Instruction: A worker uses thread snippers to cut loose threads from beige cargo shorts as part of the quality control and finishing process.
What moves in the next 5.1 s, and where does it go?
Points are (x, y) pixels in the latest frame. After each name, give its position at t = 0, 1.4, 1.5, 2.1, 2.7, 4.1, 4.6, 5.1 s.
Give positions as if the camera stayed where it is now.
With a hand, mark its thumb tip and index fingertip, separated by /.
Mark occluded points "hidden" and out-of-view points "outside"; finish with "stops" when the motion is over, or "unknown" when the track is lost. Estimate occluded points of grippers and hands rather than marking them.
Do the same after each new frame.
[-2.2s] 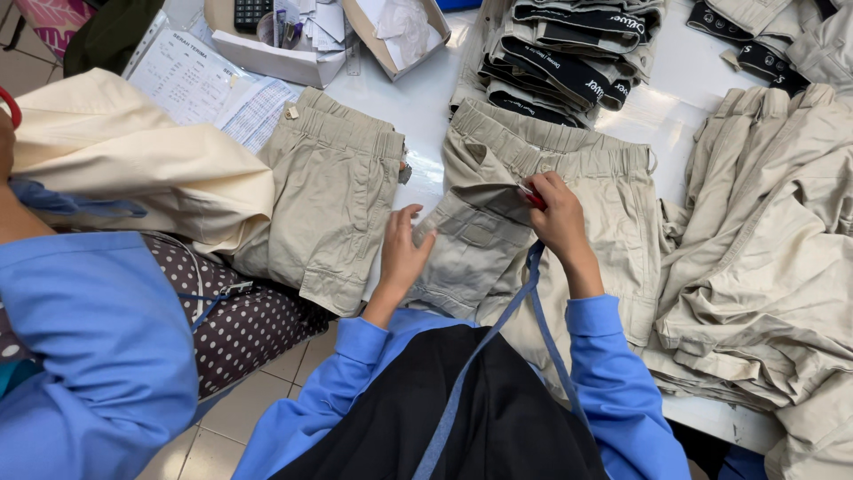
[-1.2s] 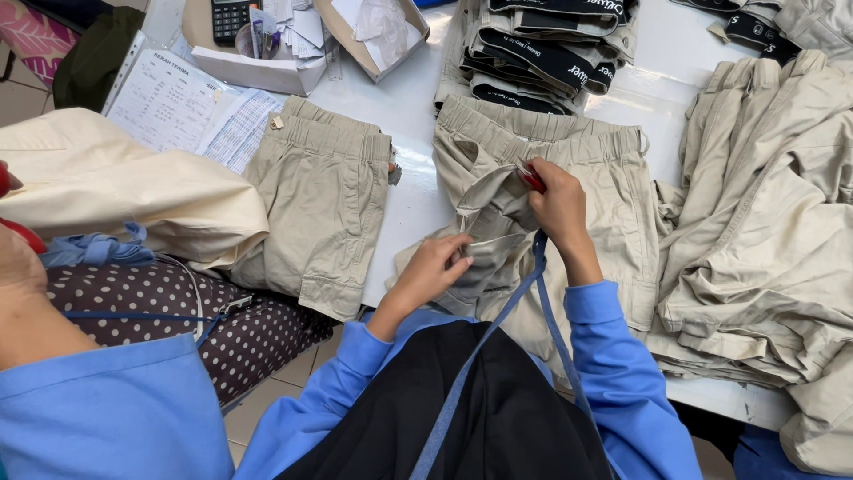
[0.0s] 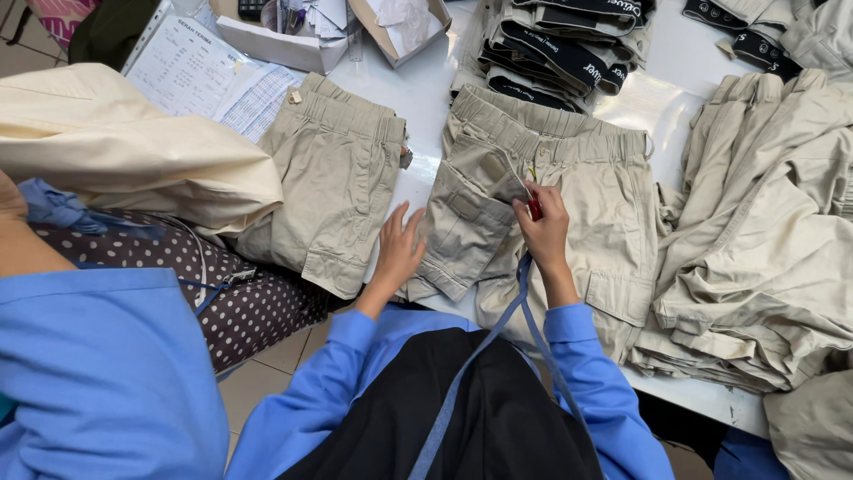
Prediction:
red thread snippers: (534, 205) (500, 273) (500, 277) (506, 285) (515, 288) (595, 297) (651, 321) (568, 291)
beige cargo shorts: (544, 229) (539, 229) (540, 229) (534, 231) (541, 233) (536, 233) (527, 229) (524, 228)
left hand: (422, 241)/(423, 210) (479, 211)/(484, 186) (479, 231)/(481, 198) (432, 317)/(458, 285) (496, 263)/(494, 271) (346, 187)/(350, 189) (477, 231)/(485, 225) (543, 240)/(547, 248)
right hand: (516, 200)/(525, 184) (499, 274)/(494, 264) (496, 279)/(493, 268) (502, 286)/(496, 278) (499, 275)/(520, 253) (574, 287)/(575, 284) (638, 318)/(654, 307) (557, 290)/(562, 273)

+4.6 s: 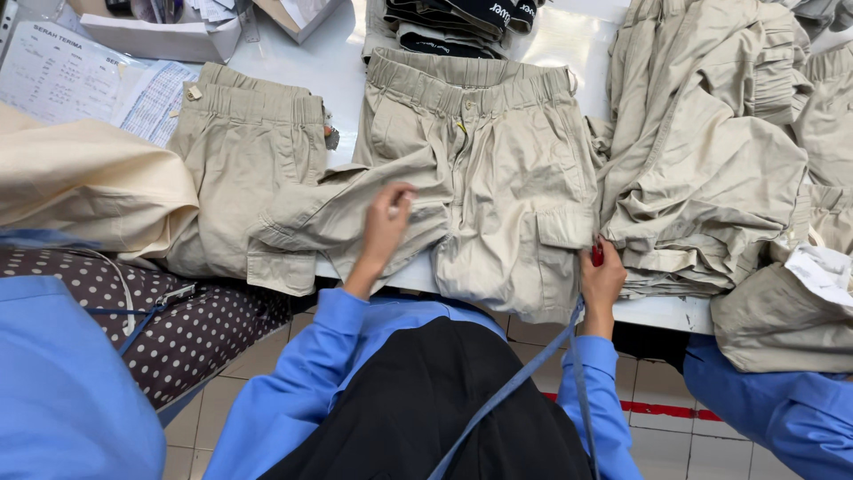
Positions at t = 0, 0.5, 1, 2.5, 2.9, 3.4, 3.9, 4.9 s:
red thread snippers: (597, 252) (507, 237) hidden (435, 215) (454, 198) (476, 155) (433, 213) (510, 158)
beige cargo shorts: (467, 187) (456, 184) (457, 187) (429, 161) (429, 164) (422, 162) (420, 170) (422, 172)
left hand: (408, 196)/(415, 188) (479, 193)/(486, 201) (503, 212)/(494, 223) (422, 218)/(421, 206) (426, 215)/(431, 211) (404, 189)/(399, 167) (421, 198)/(412, 188) (437, 217)/(446, 211)
right hand: (585, 251)/(598, 238) (496, 240)/(498, 221) (506, 230)/(500, 224) (432, 219)/(431, 186) (461, 201)/(448, 189) (462, 154)/(477, 168) (423, 212)/(431, 218) (498, 153)/(498, 157)

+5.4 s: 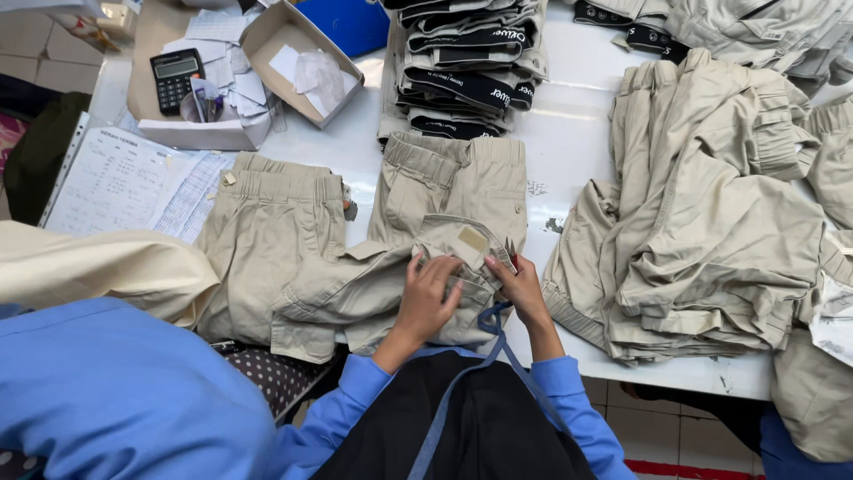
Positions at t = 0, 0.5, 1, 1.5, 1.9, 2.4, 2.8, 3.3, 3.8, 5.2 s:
red thread snippers: (513, 257) (534, 251) (580, 228) (538, 302) (544, 280) (634, 267) (676, 301) (644, 287) (545, 160) hidden
beige cargo shorts: (429, 249) (432, 244) (440, 242) (450, 240) (452, 241) (442, 248) (452, 245) (458, 238) (455, 230) (483, 361)
left hand: (460, 280)/(463, 262) (470, 318)/(474, 311) (454, 345)/(473, 296) (461, 294)/(473, 280) (465, 285)/(473, 259) (420, 290)/(426, 286) (434, 252)/(436, 255) (421, 248)/(424, 245) (410, 153)/(387, 148) (155, 405)/(166, 372)
right hand: (483, 253)/(493, 264) (507, 246)/(510, 252) (559, 219)/(561, 222) (507, 288)/(539, 262) (523, 279)/(523, 270) (606, 272)/(607, 268) (647, 290)/(651, 293) (630, 291)/(628, 280) (523, 154)/(541, 153) (578, 299)/(580, 290)

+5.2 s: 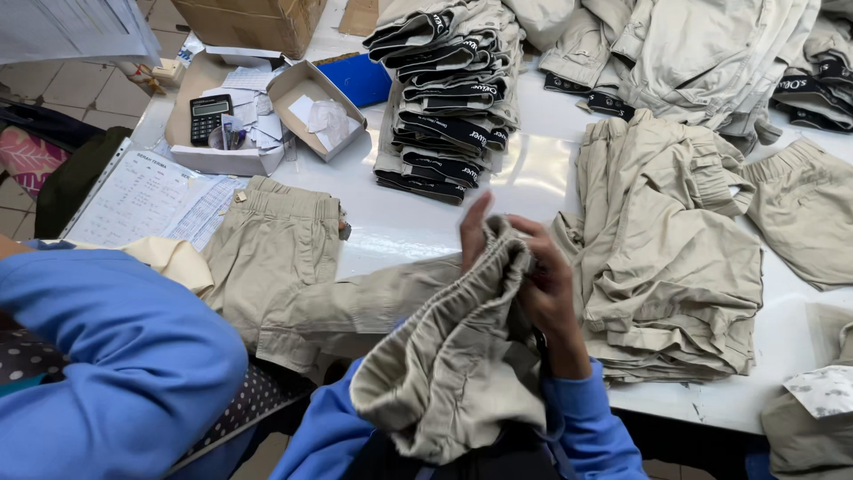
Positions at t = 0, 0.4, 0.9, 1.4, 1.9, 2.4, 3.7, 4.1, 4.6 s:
red thread snippers: hidden (589, 261) (542, 245) (506, 233) (639, 298) hidden (514, 244) (545, 226) (678, 318)
beige cargo shorts: (446, 340) (485, 326) (363, 408) (287, 282) (292, 255) (281, 261) stops
beige cargo shorts: (680, 247) (680, 247) (680, 247) (680, 247) (687, 256) (630, 256) (466, 303) (479, 284) (441, 343)
left hand: (137, 392)/(154, 362) (404, 359)/(414, 325) outside (256, 228)/(223, 208) (313, 250)/(287, 240) (364, 233)/(360, 225) (433, 301)/(423, 276) (499, 333)/(503, 295) (290, 320)/(292, 321)
right hand: (522, 273)/(522, 263) (566, 255)/(563, 251) (459, 330)/(459, 309) (488, 234)/(487, 226) (614, 287)/(645, 295) (524, 311)/(550, 325) (487, 245)/(492, 248) (515, 226)/(517, 224) (640, 327)/(650, 317)

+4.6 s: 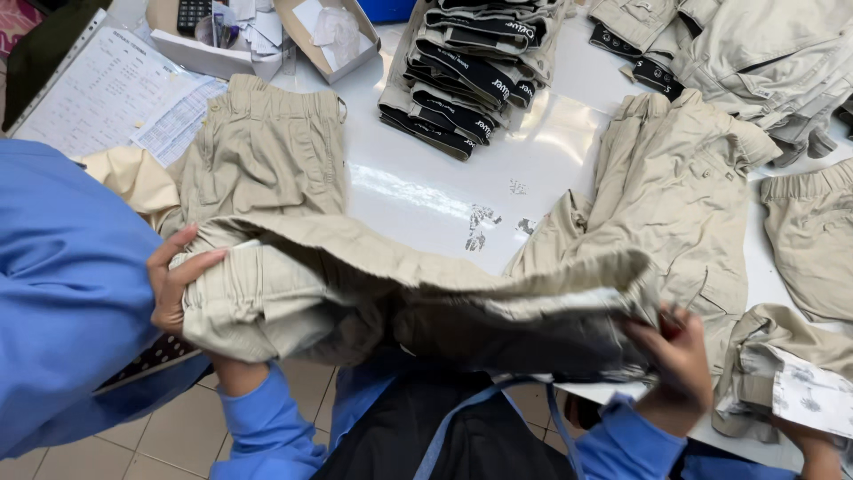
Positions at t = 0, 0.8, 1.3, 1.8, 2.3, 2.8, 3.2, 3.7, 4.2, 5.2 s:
red thread snippers: (669, 320) (580, 290) (623, 282) (596, 246) (620, 283) (714, 260) (727, 299) (565, 335) (559, 341) (446, 247)
beige cargo shorts: (413, 300) (449, 269) (460, 265) (460, 258) (457, 271) (473, 247) (489, 207) (479, 224) (478, 217) (442, 197)
left hand: (246, 251)/(248, 252) (391, 230)/(382, 205) (397, 173)/(385, 155) (389, 171)/(376, 174) (374, 191)/(368, 182) (351, 117)/(351, 105) (309, 141)/(320, 125) (338, 243)/(336, 231) (340, 225)/(339, 225) (297, 196)/(298, 196)
right hand: (625, 321)/(640, 312) (575, 288)/(579, 273) (602, 271)/(600, 266) (574, 244)/(589, 251) (595, 274)/(603, 274) (678, 242)/(693, 246) (678, 285)/(701, 277) (552, 338)/(552, 332) (547, 335)/(563, 333) (430, 242)/(442, 232)

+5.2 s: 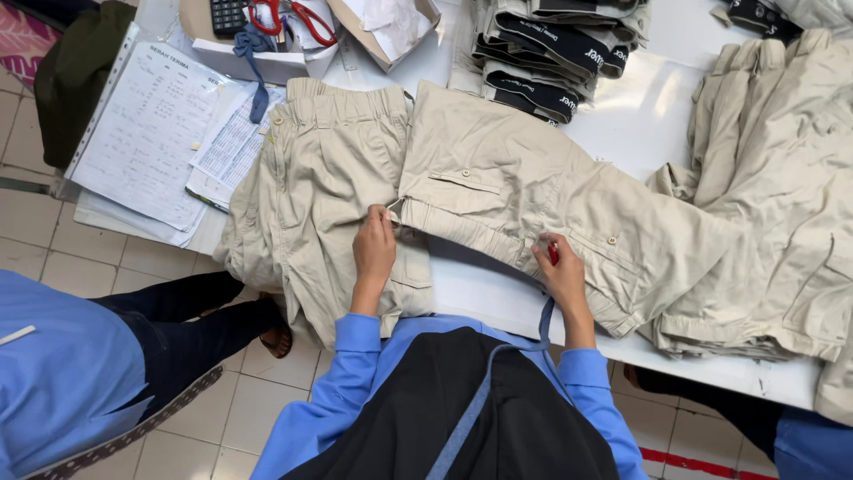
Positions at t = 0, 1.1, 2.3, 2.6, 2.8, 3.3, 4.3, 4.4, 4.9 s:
red thread snippers: (552, 252) (571, 251) (562, 246) (632, 264) (615, 285) (738, 357) (690, 292) (657, 275) (486, 167)
beige cargo shorts: (546, 200) (554, 200) (562, 201) (558, 199) (557, 202) (561, 204) (557, 200) (560, 197) (577, 201)
left hand: (388, 216)/(386, 216) (514, 257)/(513, 256) (522, 247)/(518, 235) (514, 233)/(517, 226) (513, 227)/(518, 224) (469, 243)/(473, 253) (425, 182)/(420, 169) (425, 185)/(426, 175) (462, 199)/(461, 191)
right hand: (534, 248)/(543, 235) (544, 245)/(544, 247) (552, 233)/(556, 237) (623, 248)/(618, 252) (607, 272)/(616, 269) (728, 340)/(729, 339) (669, 275)/(680, 271) (640, 255)/(650, 250) (487, 173)/(485, 156)

